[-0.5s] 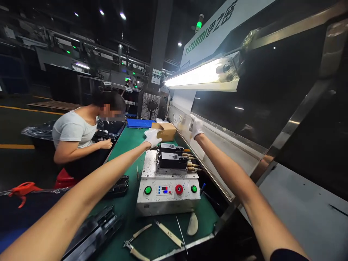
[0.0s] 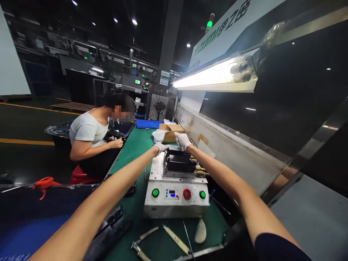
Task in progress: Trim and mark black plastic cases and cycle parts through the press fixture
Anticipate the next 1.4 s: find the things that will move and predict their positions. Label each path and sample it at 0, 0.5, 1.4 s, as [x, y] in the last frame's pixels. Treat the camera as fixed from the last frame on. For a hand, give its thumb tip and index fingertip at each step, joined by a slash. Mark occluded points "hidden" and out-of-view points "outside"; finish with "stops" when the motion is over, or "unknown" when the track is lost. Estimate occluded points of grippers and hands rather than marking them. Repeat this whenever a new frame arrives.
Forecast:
thin metal rod tool: [188, 239] [188, 239] outside
left hand: [168, 145]/[164, 149] [155, 192]/[146, 199] outside

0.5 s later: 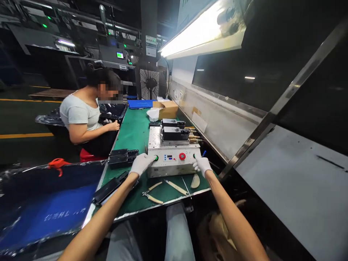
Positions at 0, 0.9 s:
thin metal rod tool: [186, 187] [192, 227]
left hand: [156, 157]/[149, 163] [193, 212]/[193, 217]
right hand: [192, 153]/[192, 161] [202, 250]/outside

